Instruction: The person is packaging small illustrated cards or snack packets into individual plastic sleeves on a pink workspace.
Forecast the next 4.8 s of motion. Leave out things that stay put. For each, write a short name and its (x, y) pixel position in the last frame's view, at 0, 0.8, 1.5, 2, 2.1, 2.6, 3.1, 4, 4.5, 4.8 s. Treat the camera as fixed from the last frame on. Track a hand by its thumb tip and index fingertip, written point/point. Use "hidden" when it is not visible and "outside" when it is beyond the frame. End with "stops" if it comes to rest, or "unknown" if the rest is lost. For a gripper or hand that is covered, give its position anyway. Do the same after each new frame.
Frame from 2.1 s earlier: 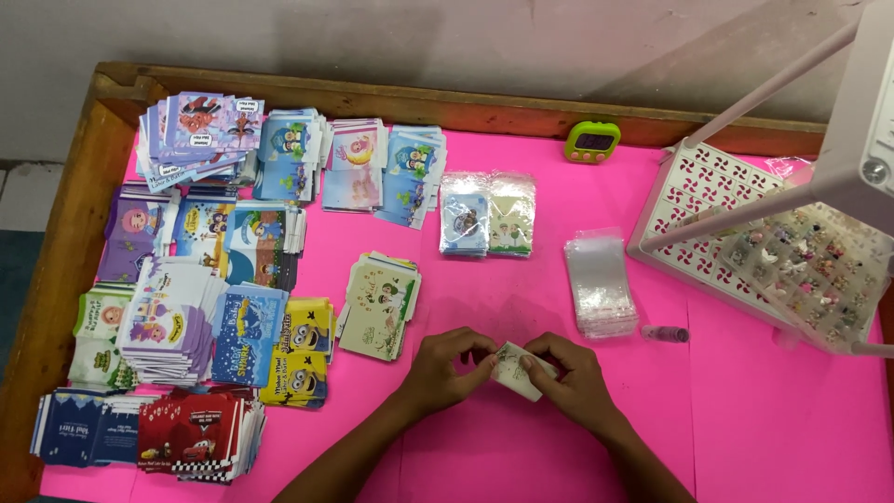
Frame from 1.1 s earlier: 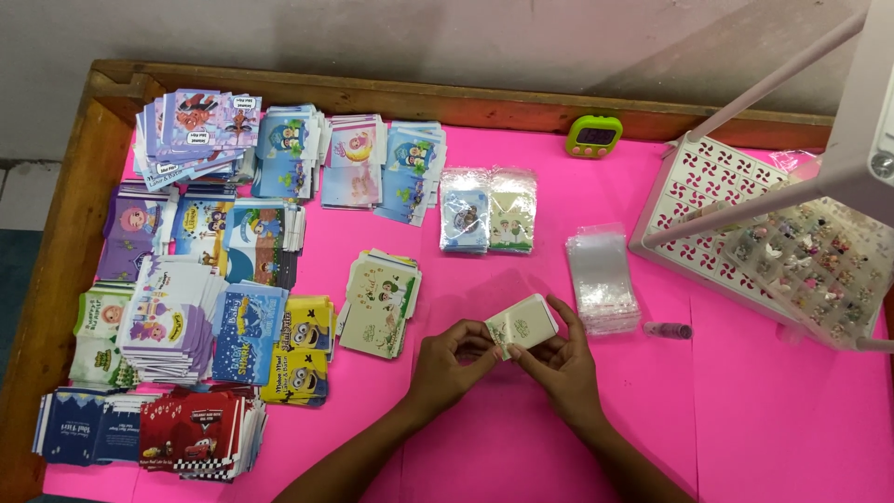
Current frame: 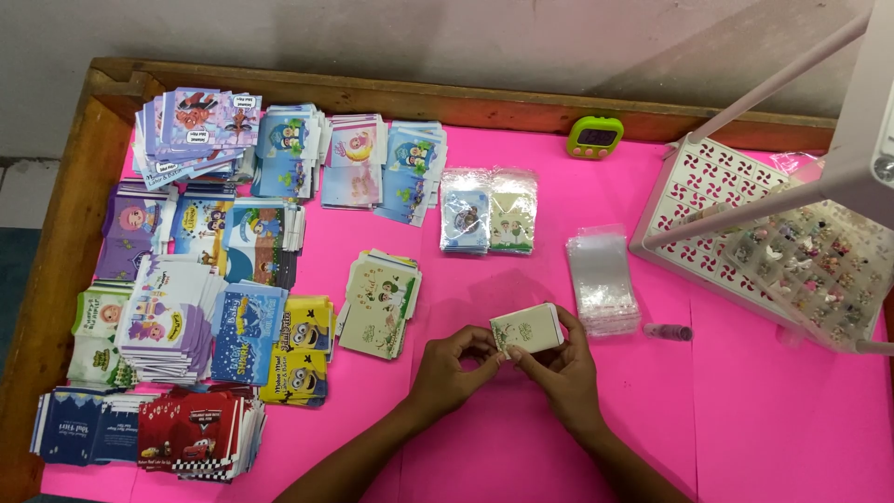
left hand: (503, 360)/(499, 344) (499, 351)/(496, 348) (499, 349)/(495, 346) (496, 348)/(491, 350) (495, 347)/(490, 348) (494, 346)/(488, 350) (494, 345)/(486, 350) (492, 341)/(486, 345) (496, 347)/(491, 347) (506, 365)/(500, 341)
right hand: (515, 355)/(547, 307) (512, 357)/(541, 309) (512, 355)/(543, 306) (514, 359)/(527, 319) (519, 354)/(533, 314) (520, 352)/(533, 308) (527, 345)/(537, 306) (521, 354)/(548, 295) (507, 362)/(534, 305) (513, 361)/(541, 306)

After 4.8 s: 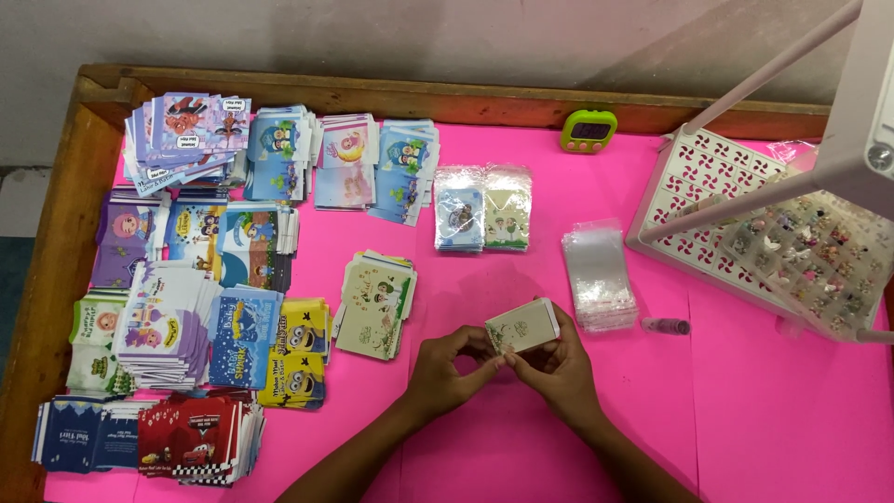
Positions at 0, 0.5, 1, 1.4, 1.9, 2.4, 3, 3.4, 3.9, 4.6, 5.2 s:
pale green illustrated card envelope: (522, 327) (523, 330) (509, 330) (500, 322) (516, 370) (508, 376) (510, 382) (493, 364) (498, 341) (514, 323) (519, 327)
left hand: (503, 365)/(496, 341) (500, 360)/(498, 341) (484, 358)/(483, 338) (480, 354)/(474, 347) (482, 347)/(492, 344) (497, 353)/(494, 350) (496, 354)/(495, 357) (476, 335)/(471, 339) (469, 322)/(470, 322) (494, 350)/(485, 323) (496, 354)/(486, 327)
right hand: (509, 360)/(537, 304) (508, 359)/(538, 295) (526, 352)/(546, 291) (541, 341)/(563, 284) (521, 356)/(512, 338) (511, 361)/(503, 352) (512, 364)/(511, 369) (524, 358)/(523, 362) (515, 352)/(513, 336) (512, 352)/(522, 320) (511, 355)/(527, 320)

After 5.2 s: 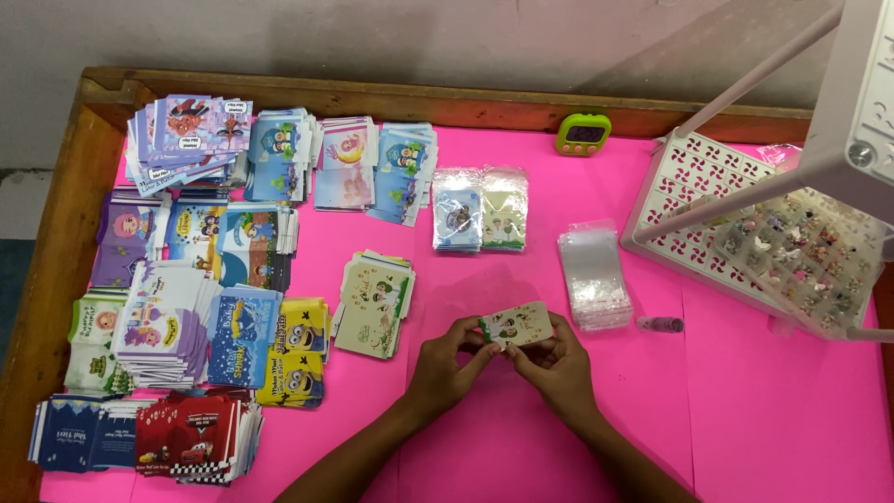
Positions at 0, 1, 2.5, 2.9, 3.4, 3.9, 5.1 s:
pale green illustrated card envelope: (517, 326) (512, 371) (508, 381) (509, 381) (509, 381) (505, 377) (492, 363)
left hand: (495, 352)/(484, 325) (496, 356)/(490, 332) (495, 358)/(499, 356) (498, 362)/(502, 359) (498, 360)/(501, 357) (490, 349)/(491, 350) (453, 323)/(461, 335)
right hand: (509, 353)/(525, 319) (517, 352)/(509, 346) (507, 361)/(505, 357) (505, 361)/(509, 361) (505, 360)/(509, 361) (508, 362)/(509, 364) (511, 359)/(516, 367)

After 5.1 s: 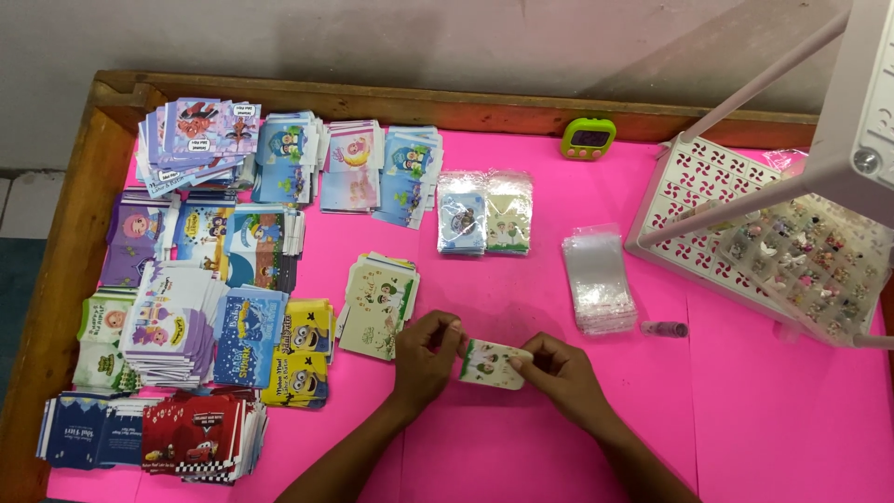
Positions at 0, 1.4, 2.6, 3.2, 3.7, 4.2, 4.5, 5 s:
pale green illustrated card envelope: (494, 365) (515, 328) (517, 334) (520, 328) (512, 332) (520, 332) (543, 329) (544, 330)
clear plastic sleeve: hidden hidden (593, 272) (494, 337) (459, 329) (466, 336) stops
left hand: (456, 324)/(464, 336) (496, 346)/(494, 331) (517, 377)/(515, 336) (496, 361)/(494, 322) (461, 329)/(468, 297) (467, 340)/(476, 327) (476, 338)/(463, 318) (471, 331)/(464, 318)
right hand: (513, 361)/(518, 368) (518, 352)/(537, 314) (572, 312)/(586, 286) (498, 377)/(497, 348) (511, 349)/(529, 312) (528, 347)/(534, 318) (550, 337)/(554, 322) (549, 335)/(552, 319)

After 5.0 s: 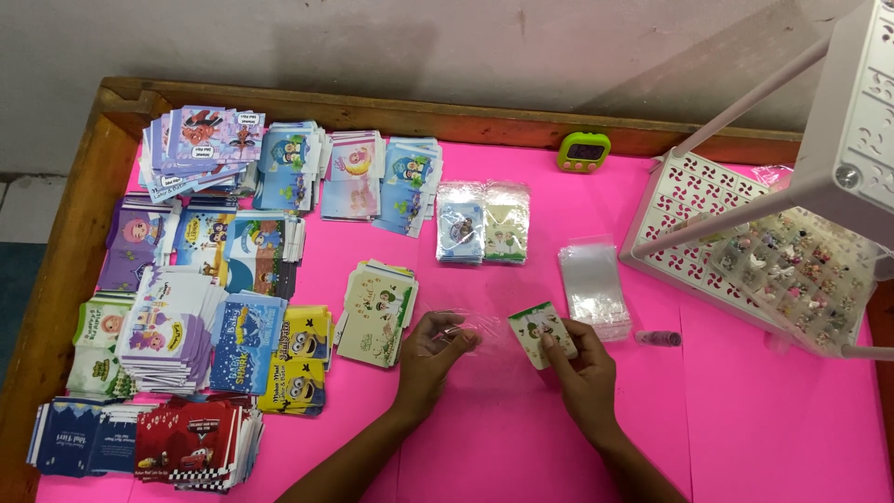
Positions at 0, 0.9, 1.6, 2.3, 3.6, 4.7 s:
pale green illustrated card envelope: (542, 335) (510, 360) (509, 354) (494, 340) (507, 336) (505, 333)
clear plastic sleeve: (469, 334) (468, 345) (495, 351) (501, 344) (517, 344) (515, 344)
left hand: (471, 335)/(463, 323) (473, 337)/(465, 320) (484, 351)/(483, 321) (492, 355)/(479, 318) (482, 348)/(486, 339) (487, 349)/(485, 352)
right hand: (547, 341)/(550, 325) (515, 365)/(512, 349) (516, 360)/(518, 333) (522, 356)/(528, 326) (529, 353)/(525, 337) (527, 352)/(530, 354)

